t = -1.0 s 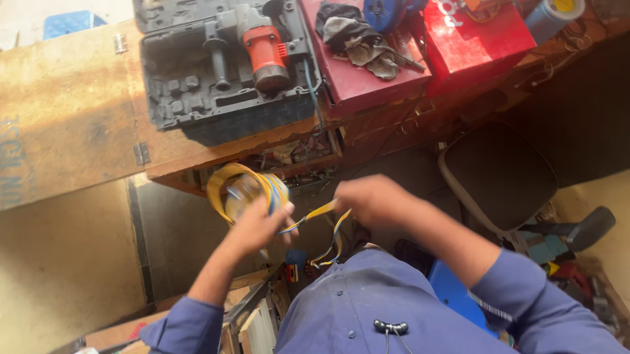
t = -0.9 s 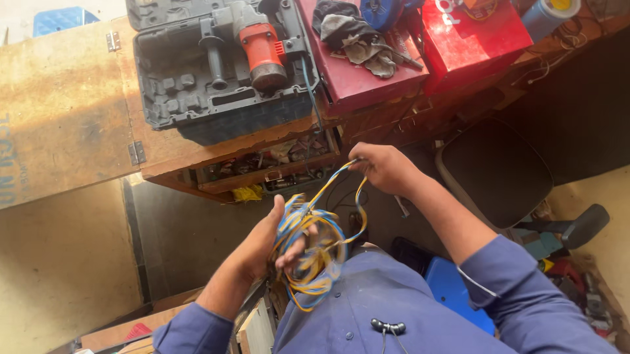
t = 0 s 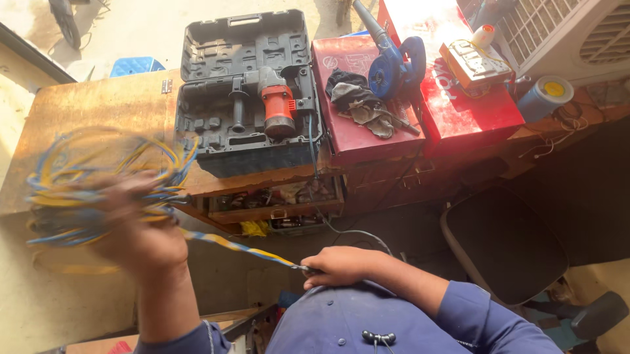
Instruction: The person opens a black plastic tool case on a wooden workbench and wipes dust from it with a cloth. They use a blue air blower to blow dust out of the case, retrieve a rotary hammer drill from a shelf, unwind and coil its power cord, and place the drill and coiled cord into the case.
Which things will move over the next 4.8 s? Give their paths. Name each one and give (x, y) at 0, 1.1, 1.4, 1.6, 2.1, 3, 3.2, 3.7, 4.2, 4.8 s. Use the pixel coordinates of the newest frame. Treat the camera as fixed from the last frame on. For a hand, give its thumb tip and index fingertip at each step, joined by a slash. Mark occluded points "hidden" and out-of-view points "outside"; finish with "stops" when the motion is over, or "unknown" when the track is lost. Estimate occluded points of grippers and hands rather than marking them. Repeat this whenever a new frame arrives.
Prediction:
yellow and blue power cord: (110, 187) (309, 231) (77, 251) (99, 220) (111, 177) (218, 121) (186, 129) (203, 116) (201, 109) (196, 107)
left hand: (131, 198)/(152, 201) (294, 246)/(297, 225) (88, 250)/(80, 238) (182, 203)/(180, 209) outside/(14, 134) (237, 138)/(232, 129) (224, 127)/(210, 126) (224, 132)/(218, 111) (228, 149)/(231, 142) (224, 144)/(238, 141)
right hand: (307, 284)/(316, 275) (309, 187)/(306, 181) (308, 294)/(303, 291) (295, 248)/(293, 241) (218, 130)/(231, 122) (279, 134)/(285, 98) (281, 142)/(284, 98) (288, 148)/(287, 104) (273, 139)/(294, 98) (271, 141)/(274, 89)

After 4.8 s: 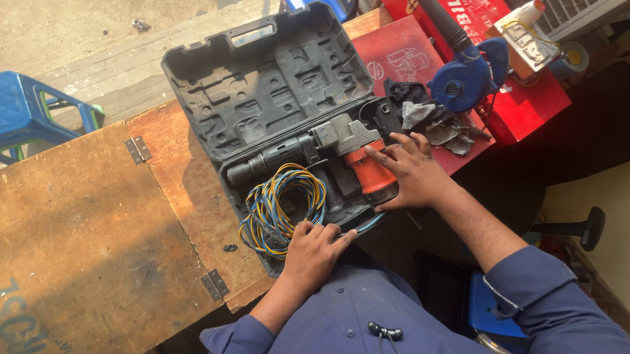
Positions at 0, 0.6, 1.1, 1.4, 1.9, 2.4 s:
orange and grey rotary hammer drill: (358, 148) (356, 145) (357, 136) (362, 137) (362, 135) (364, 140)
left hand: (338, 242)/(354, 231) (336, 227)/(346, 211) (362, 225)/(376, 204) (364, 222)/(375, 206) (362, 210)/(358, 204) (363, 207)/(348, 199)
right hand: (381, 212)/(366, 146) (391, 203)/(359, 133) (398, 196)/(362, 126) (399, 199)/(361, 129) (397, 193)/(359, 123) (397, 204)/(362, 134)

